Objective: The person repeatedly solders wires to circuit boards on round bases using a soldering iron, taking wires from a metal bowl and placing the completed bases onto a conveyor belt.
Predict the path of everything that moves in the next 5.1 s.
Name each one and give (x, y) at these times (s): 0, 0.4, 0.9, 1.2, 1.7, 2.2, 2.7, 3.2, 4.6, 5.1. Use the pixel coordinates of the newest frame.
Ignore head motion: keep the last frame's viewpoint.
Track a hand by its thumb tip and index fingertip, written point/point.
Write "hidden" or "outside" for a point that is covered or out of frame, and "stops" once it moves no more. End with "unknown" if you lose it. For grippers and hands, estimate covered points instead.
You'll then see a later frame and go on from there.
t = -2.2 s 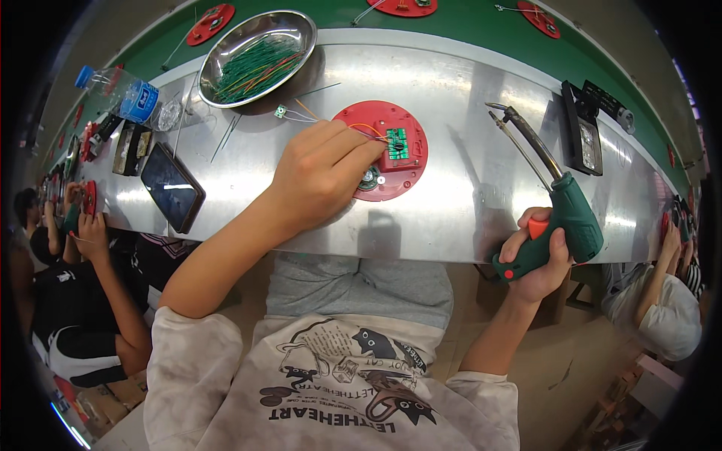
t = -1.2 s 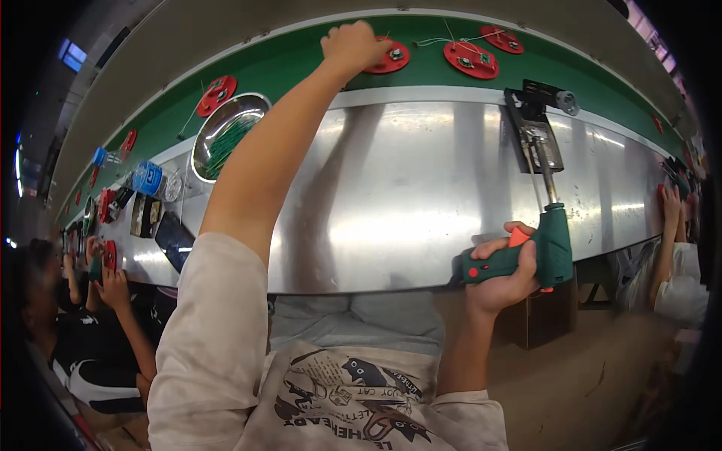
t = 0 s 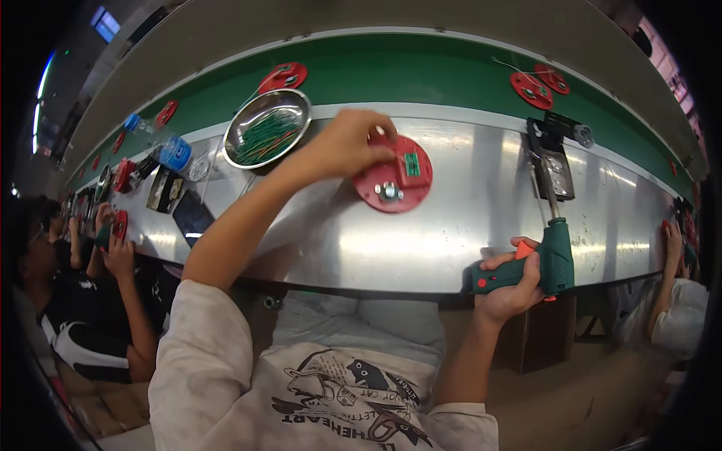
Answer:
green soldering gun: (555, 246) (552, 242) (553, 240) (552, 238) (551, 237) (553, 239) (546, 240) (462, 251) (469, 242) (500, 239)
round red base with circuit board: (394, 174) (378, 191) (378, 191) (378, 191) (378, 191) (380, 192) (360, 196) stops
thin green wire: hidden hidden hidden (288, 113) (333, 113) (378, 167) (351, 168) (358, 192) (365, 190) (364, 189)
left hand: (391, 144)/(390, 131) (283, 128)/(284, 125) (288, 127)/(286, 125) (285, 112)/(283, 112) (332, 119)/(332, 110) (381, 178)/(378, 166) (348, 179)/(351, 162) (351, 196)/(352, 188) stops
right hand: (537, 254)/(526, 238) (535, 252)/(522, 238) (536, 249)/(525, 234) (535, 248)/(524, 233) (536, 247)/(522, 235) (536, 248)/(523, 236) (530, 255)/(521, 239) (445, 282)/(449, 246) (451, 271)/(450, 241) (486, 264)/(473, 247)

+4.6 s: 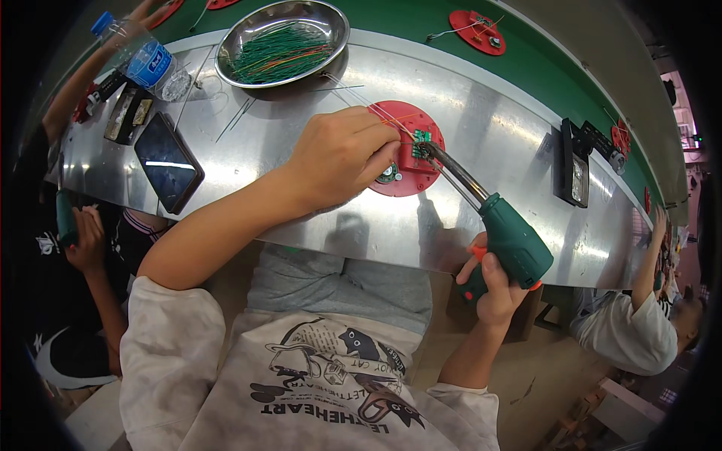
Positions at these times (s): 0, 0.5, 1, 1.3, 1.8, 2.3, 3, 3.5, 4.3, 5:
green soldering gun: (510, 232) (537, 237) (540, 241) (539, 243) (509, 245) (499, 245) (506, 245) (507, 236) (572, 252) (578, 287)
round red base with circuit board: (398, 148) (398, 148) (398, 148) (398, 148) (398, 148) (398, 148) (398, 148) (398, 148) (422, 148) (542, 40)
round red base with circuit board: (477, 32) (477, 32) (477, 32) (477, 32) (477, 32) (477, 32) (477, 32) (477, 32) (477, 32) (591, 113)
left hand: (392, 148)/(391, 142) (392, 146)/(393, 141) (391, 146)/(392, 138) (366, 121)/(392, 97) (388, 145)/(403, 131) (395, 152)/(403, 142) (394, 149)/(404, 141) (395, 148)/(403, 141) (405, 151)/(422, 120) (570, 97)/(586, 103)
right hand: (487, 258)/(487, 224) (520, 258)/(505, 235) (522, 261)/(510, 236) (522, 261)/(510, 237) (481, 269)/(488, 229) (468, 270)/(477, 234) (478, 268)/(478, 242) (479, 260)/(479, 233) (553, 268)/(549, 241) (568, 288)/(561, 268)

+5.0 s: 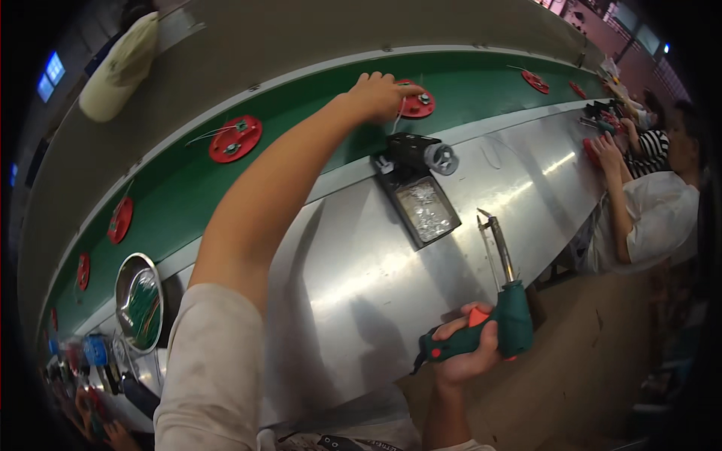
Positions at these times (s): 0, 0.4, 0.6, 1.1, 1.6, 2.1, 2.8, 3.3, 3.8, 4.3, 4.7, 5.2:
green soldering gun: (513, 310) (516, 313) (509, 300) (515, 287) (509, 279) (504, 301) (335, 371) (335, 366) (348, 363) (340, 371) (337, 372) (351, 361)
round red base with circuit board: (411, 101) (337, 129) (274, 170) (226, 364) (224, 357) stops
thin green wire: hidden hidden hidden hidden hidden (158, 329) (229, 351) stops
left hand: (386, 104)/(408, 89) (322, 112)/(323, 115) (264, 151)/(265, 153) (199, 351)/(208, 338) (157, 272)/(155, 263) (157, 339)/(157, 328) (227, 357)/(222, 352) (227, 358)/(222, 352) (227, 360)/(221, 353) (230, 365)/(226, 363) stops
right hand: (497, 326)/(481, 306) (497, 325)/(484, 307) (497, 308)/(481, 294) (501, 298)/(477, 288) (498, 291)/(473, 283) (492, 314)/(465, 299) (336, 399)/(319, 369) (334, 395)/(322, 363) (343, 391)/(332, 351) (338, 398)/(324, 362) (336, 398)/(321, 365) (348, 391)/(335, 353)

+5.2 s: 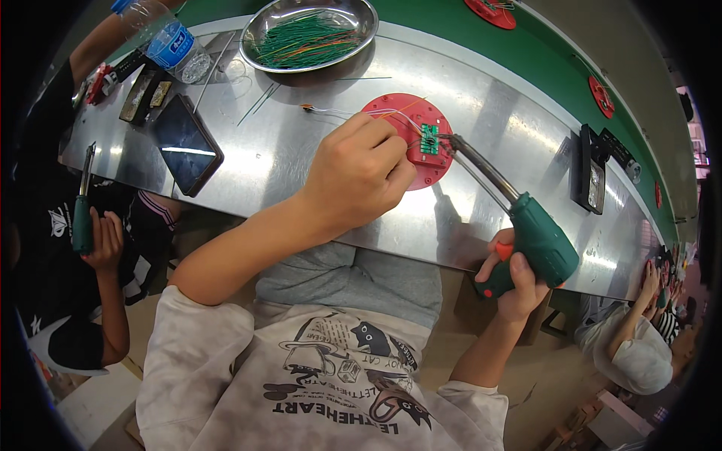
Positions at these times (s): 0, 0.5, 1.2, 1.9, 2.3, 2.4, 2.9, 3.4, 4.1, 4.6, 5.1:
green soldering gun: (539, 232) (549, 233) (596, 260) (596, 261) (599, 258) (599, 255) (600, 253) (600, 251) (597, 246) (598, 250) (540, 264)
round red base with circuit board: (406, 141) (406, 141) (479, 21) (521, 10) stops
round red base with circuit board: outside outside outside (560, 84) (417, 138) (424, 133) (422, 125) (422, 125) (422, 125) (424, 128) (428, 140)
thin green wire: hidden hidden hidden hidden hidden hidden hidden hidden (410, 58) (431, 120) (434, 124)
left hand: (395, 156)/(396, 156) (393, 153)/(397, 150) (467, 28)/(489, 3) (527, 85)/(529, 46) (443, 112)/(422, 92) (438, 89)/(427, 75) (331, 33)/(333, 35) (335, 29)/(334, 28) (395, 57)/(404, 49) (422, 157)/(423, 116) (418, 139)/(449, 103)
right hand: (517, 256)/(515, 218) (528, 254)/(529, 214) (585, 266)/(575, 246) (587, 265)/(576, 247) (591, 259)/(579, 242) (590, 257)/(579, 241) (593, 252)/(579, 238) (592, 251)/(577, 239) (588, 250)/(574, 235) (589, 252)/(574, 237) (511, 279)/(528, 241)

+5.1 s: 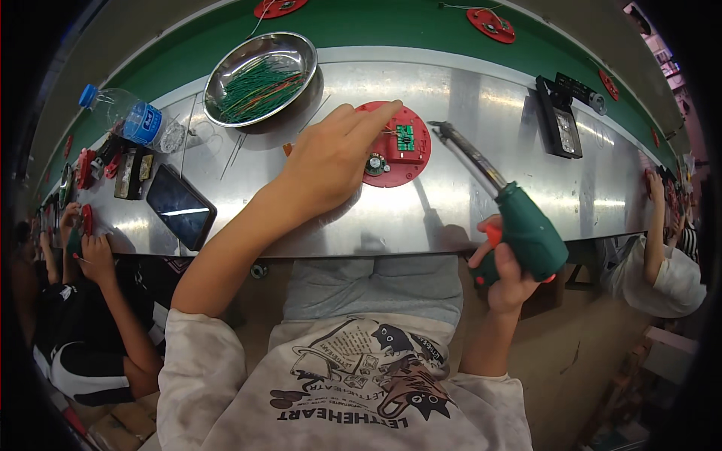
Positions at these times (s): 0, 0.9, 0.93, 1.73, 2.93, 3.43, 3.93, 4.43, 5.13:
green soldering gun: (526, 223) (501, 217) (500, 217) (506, 209) (531, 208) (519, 219) (514, 210) (527, 213) (510, 217)
left hand: (377, 146)/(393, 106) (381, 146)/(387, 137) (380, 147)/(387, 138) (380, 147)/(391, 137) (386, 149)/(391, 139) (374, 142)/(371, 130) (368, 126)/(365, 120) (366, 137)/(385, 110) (380, 150)/(385, 142)
right hand: (501, 246)/(508, 206) (479, 246)/(482, 210) (478, 246)/(481, 210) (485, 238)/(484, 205) (508, 232)/(512, 195) (493, 245)/(498, 204) (491, 236)/(492, 203) (503, 238)/(505, 203) (487, 244)/(486, 208)

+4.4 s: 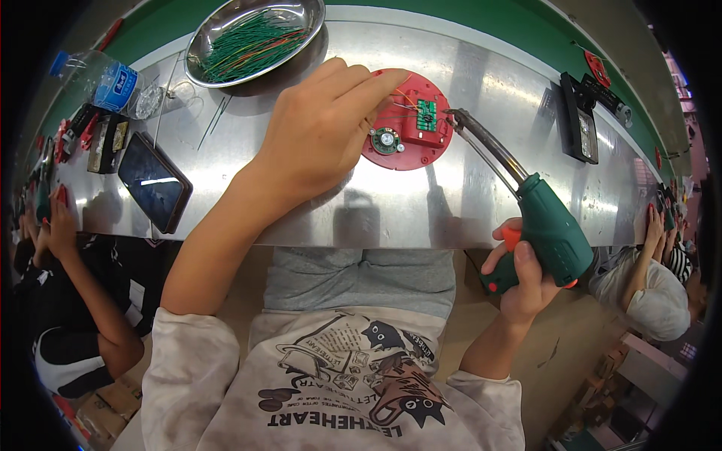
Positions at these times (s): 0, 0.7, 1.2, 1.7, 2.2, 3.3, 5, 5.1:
green soldering gun: (548, 220) (529, 221) (533, 210) (536, 212) (559, 220) (578, 206) (595, 236) (593, 238)
round red base with circuit board: (403, 120) (403, 120) (403, 120) (403, 120) (403, 120) (403, 120) (385, 110) (390, 96)
thin green wire: (397, 105) (410, 115) (412, 117) (411, 116) (410, 114) (393, 119) hidden hidden
left hand: (376, 108)/(405, 79) (391, 125)/(398, 117) (393, 127)/(399, 119) (393, 127)/(399, 119) (392, 126)/(396, 119) (322, 84)/(329, 74) (437, 124)/(439, 72) (438, 105)/(443, 57)
right hand: (521, 245)/(525, 204) (503, 248)/(503, 207) (510, 239)/(507, 202) (512, 238)/(510, 200) (536, 243)/(536, 200) (578, 231)/(549, 216) (584, 239)/(578, 218) (583, 240)/(577, 218)

